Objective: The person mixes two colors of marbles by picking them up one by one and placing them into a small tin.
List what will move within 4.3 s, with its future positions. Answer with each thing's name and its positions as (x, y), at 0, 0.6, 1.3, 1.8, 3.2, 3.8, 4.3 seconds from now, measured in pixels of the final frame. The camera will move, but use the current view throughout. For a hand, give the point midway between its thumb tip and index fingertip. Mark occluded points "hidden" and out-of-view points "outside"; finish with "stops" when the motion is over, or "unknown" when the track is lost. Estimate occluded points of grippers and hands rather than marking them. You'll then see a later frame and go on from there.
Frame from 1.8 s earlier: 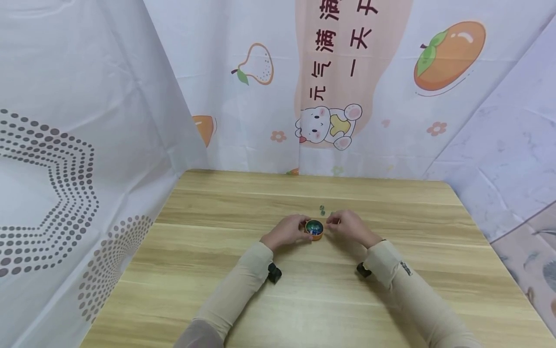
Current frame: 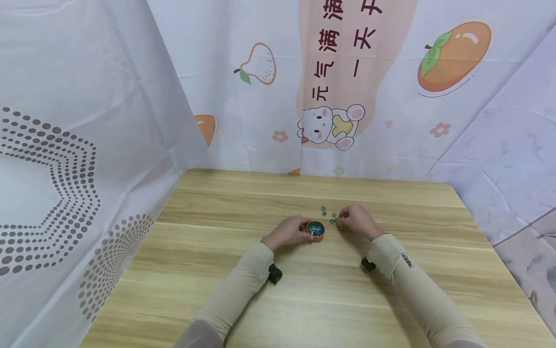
glass marble: (338, 220) (337, 221) (334, 218) (330, 219) (323, 225) hidden hidden
right hand: (337, 221) (336, 222) (335, 221) (329, 222) (323, 228) (335, 213) (334, 215)

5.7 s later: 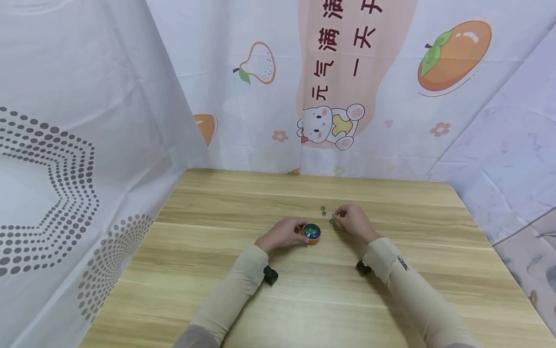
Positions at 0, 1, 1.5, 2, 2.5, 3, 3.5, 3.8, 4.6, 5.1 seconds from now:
green glass marble: (334, 215) (324, 218) (317, 223) (316, 228) hidden hidden hidden hidden hidden hidden
right hand: (334, 218) (322, 221) (316, 227) (314, 232) (316, 230) (323, 222) (330, 215) (333, 219) stops

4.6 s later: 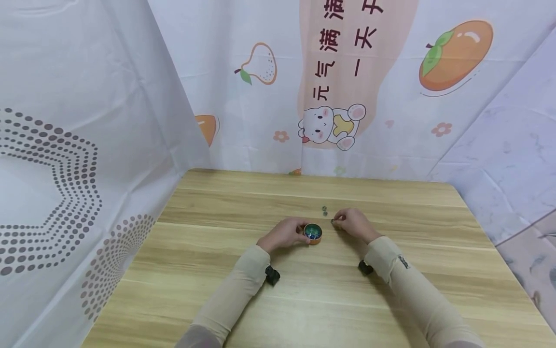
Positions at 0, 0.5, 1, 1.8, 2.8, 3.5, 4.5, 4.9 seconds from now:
green glass marble: (333, 221) (333, 221) (331, 220) (326, 221) (318, 228) hidden hidden hidden
right hand: (333, 223) (333, 223) (330, 223) (324, 224) (315, 233) (317, 232) (324, 221) (325, 219)

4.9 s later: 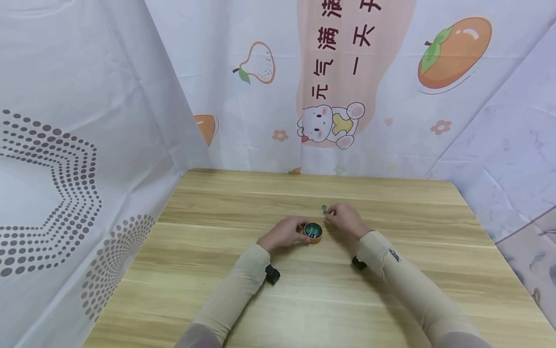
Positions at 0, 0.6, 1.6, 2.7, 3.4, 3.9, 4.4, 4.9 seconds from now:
green glass marble: (325, 213) (325, 213) (326, 214) (319, 217) (314, 224) hidden hidden hidden
right hand: (325, 218) (324, 216) (326, 218) (316, 221) (312, 228) (318, 220) (319, 220) (323, 216)

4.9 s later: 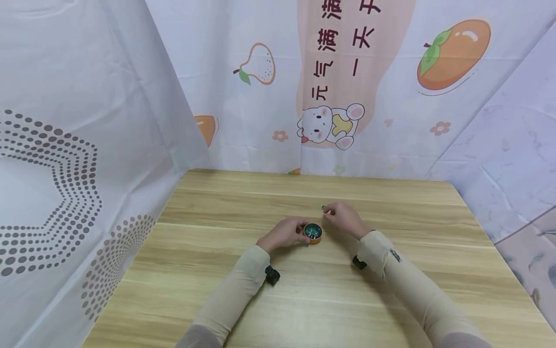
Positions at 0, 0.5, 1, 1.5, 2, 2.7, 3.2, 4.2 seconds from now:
green glass marble: (323, 208) (323, 208) (324, 207) (323, 208) (322, 211) (317, 217) (315, 219) (314, 226)
right hand: (323, 216) (324, 212) (323, 209) (323, 210) (320, 214) (315, 220) (314, 223) (314, 228)

